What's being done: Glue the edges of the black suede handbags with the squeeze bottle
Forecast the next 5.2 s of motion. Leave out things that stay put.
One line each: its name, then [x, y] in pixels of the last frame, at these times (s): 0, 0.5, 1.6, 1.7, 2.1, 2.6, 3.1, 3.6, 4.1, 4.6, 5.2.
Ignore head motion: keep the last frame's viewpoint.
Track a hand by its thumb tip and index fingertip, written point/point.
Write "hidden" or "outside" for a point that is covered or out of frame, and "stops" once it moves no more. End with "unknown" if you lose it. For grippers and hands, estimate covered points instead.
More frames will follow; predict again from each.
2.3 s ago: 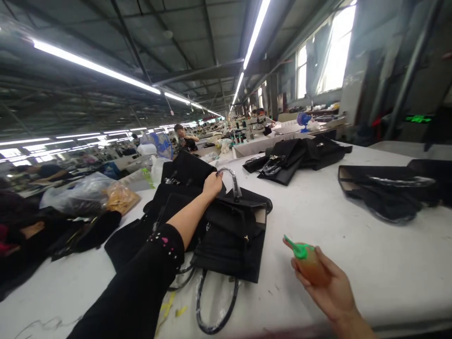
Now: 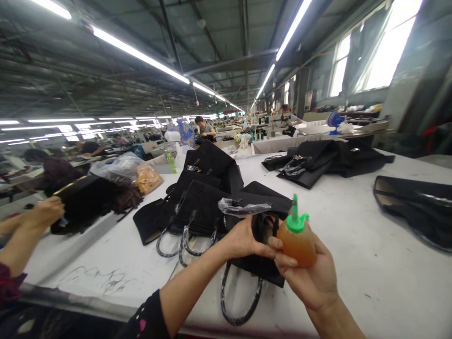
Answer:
glue squeeze bottle with green nozzle: [297, 243] [277, 250] [398, 293] [396, 295] [401, 302] [398, 308] [350, 261] [348, 260] [347, 264] [355, 267] [355, 279]
black suede handbag: [258, 235] [247, 220] [261, 232] [259, 233] [262, 230] [256, 270] [256, 277] [254, 281] [253, 282] [252, 282] [253, 285]
left hand: [281, 260]/[279, 224] [249, 227]/[250, 217] [292, 225]/[293, 214] [285, 219]/[290, 215] [286, 206]/[287, 212] [291, 231]/[290, 229] [290, 239]/[290, 238] [291, 242]/[291, 241] [291, 244]/[292, 243] [291, 244]/[290, 243] [290, 244]/[288, 242]
right hand: [300, 226]/[289, 223] [283, 231]/[266, 230] [401, 277]/[365, 258] [405, 282]/[368, 263] [405, 285]/[371, 267] [411, 287]/[388, 281] [343, 260]/[346, 252] [343, 259]/[343, 252] [343, 262]/[344, 253] [347, 266]/[348, 257] [346, 275]/[346, 267]

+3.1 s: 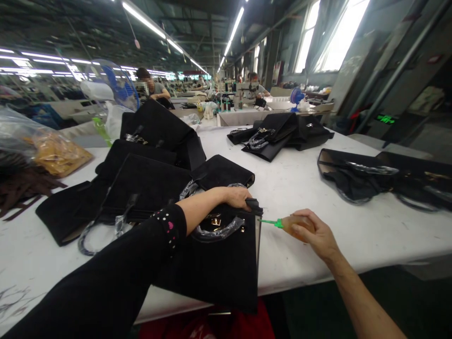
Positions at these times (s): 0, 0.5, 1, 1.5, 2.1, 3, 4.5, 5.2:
glue squeeze bottle with green nozzle: [297, 225] [296, 225] [295, 228] [300, 230] [299, 239] [298, 231] [299, 260] [302, 282]
black suede handbag: [215, 254] [212, 258] [212, 260] [211, 260] stops
right hand: [292, 225]/[295, 218] [292, 224]/[293, 218] [292, 227]/[293, 219] [295, 230]/[296, 222] [293, 237]/[294, 231] [296, 232]/[296, 225] [296, 261]/[295, 250] [298, 281]/[294, 270]

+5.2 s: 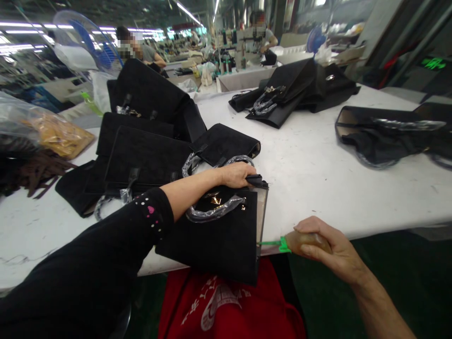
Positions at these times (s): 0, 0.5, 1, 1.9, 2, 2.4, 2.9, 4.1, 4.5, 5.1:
glue squeeze bottle with green nozzle: [306, 244] [306, 250] [305, 224] [303, 208] [305, 210] [302, 205] [301, 204] [303, 227] [311, 233] [308, 242]
black suede handbag: [215, 229] [215, 228] [218, 201] [213, 217] [212, 216] [209, 217] [208, 218] [210, 243] [210, 244] [208, 251]
left hand: [252, 186]/[250, 185] [252, 184]/[247, 183] [240, 165]/[241, 175] [229, 195]/[247, 191] [228, 195]/[247, 191] [227, 196]/[246, 193] [227, 196]/[244, 194] [209, 222]/[239, 216] [209, 225]/[238, 216] [211, 232]/[236, 227]
right hand: [302, 243]/[299, 233] [303, 251]/[300, 240] [303, 228]/[301, 216] [298, 206]/[300, 202] [298, 204]/[301, 200] [298, 203]/[301, 199] [297, 204]/[298, 200] [301, 227]/[302, 218] [307, 231]/[306, 220] [300, 239]/[300, 229]

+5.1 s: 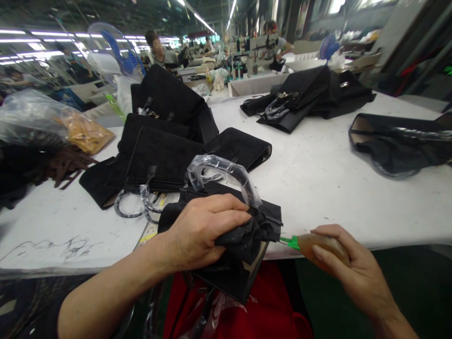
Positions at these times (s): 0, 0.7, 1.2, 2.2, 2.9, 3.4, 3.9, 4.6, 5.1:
glue squeeze bottle with green nozzle: [321, 249] [321, 255] [317, 266] [334, 297] [339, 289] [341, 324] [338, 318] [342, 270] [430, 221]
black suede handbag: [226, 247] [227, 257] [224, 262] [227, 254] [226, 253] [226, 255] [226, 257] [223, 226] [229, 216]
left hand: [229, 229]/[253, 225] [232, 237]/[252, 230] [232, 243]/[249, 235] [233, 245]/[250, 233] [235, 241]/[250, 231] [236, 242]/[251, 231] [235, 240]/[250, 230] [226, 205]/[229, 200] [270, 247]/[258, 243]
right hand: [313, 244]/[313, 235] [315, 248]/[315, 241] [313, 263]/[312, 251] [324, 284]/[318, 265] [331, 292]/[324, 269] [328, 306]/[317, 278] [332, 313]/[320, 285] [344, 259]/[332, 243] outside/[423, 187]

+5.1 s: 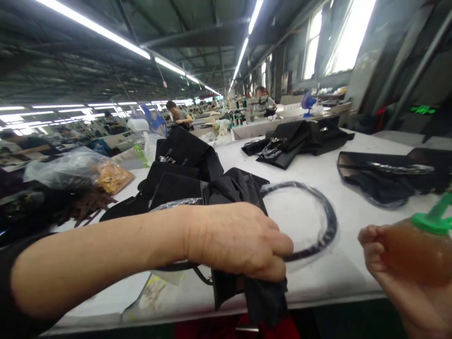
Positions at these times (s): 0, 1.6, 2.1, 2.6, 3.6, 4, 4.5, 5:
glue squeeze bottle with green nozzle: [417, 250] [276, 182] [264, 185] [273, 194] [328, 244] [331, 246] [325, 244] [331, 245]
black suede handbag: [237, 245] [247, 217] [245, 239] [244, 257] [238, 270] stops
left hand: [269, 270]/[260, 268] [275, 208]/[247, 176] unknown
right hand: [429, 234]/[400, 217] [276, 175]/[281, 174] [268, 168]/[261, 173] [279, 177]/[273, 180] [324, 239]/[326, 234] [327, 242]/[327, 236] [322, 244]/[322, 238] [326, 240]/[327, 235]

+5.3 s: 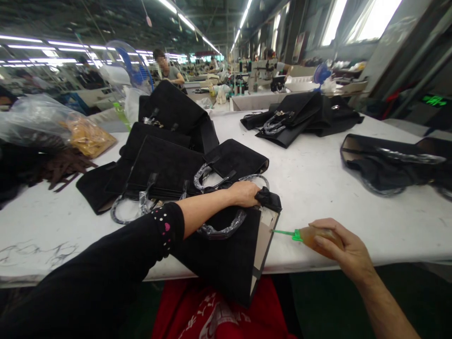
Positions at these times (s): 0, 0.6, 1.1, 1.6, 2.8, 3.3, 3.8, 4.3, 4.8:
glue squeeze bottle with green nozzle: [319, 239] [315, 243] [315, 268] [316, 267] [312, 286] [311, 242] [316, 242] [317, 242] [319, 247]
black suede handbag: [226, 245] [226, 245] [225, 245] [227, 246] [224, 246] [233, 219] [231, 225] stops
left hand: [260, 204]/[257, 201] [261, 205]/[256, 201] [260, 205]/[257, 201] [260, 205]/[257, 201] [259, 197]/[256, 193] [259, 193]/[255, 192] [250, 205]/[252, 203] [250, 208]/[254, 204] [246, 208]/[252, 207]
right hand: [315, 232]/[314, 226] [313, 240]/[312, 231] [312, 261]/[308, 251] [311, 265]/[307, 254] [309, 285]/[304, 272] [309, 246]/[308, 234] [312, 235]/[311, 231] [314, 234]/[314, 232] [314, 245]/[313, 235]

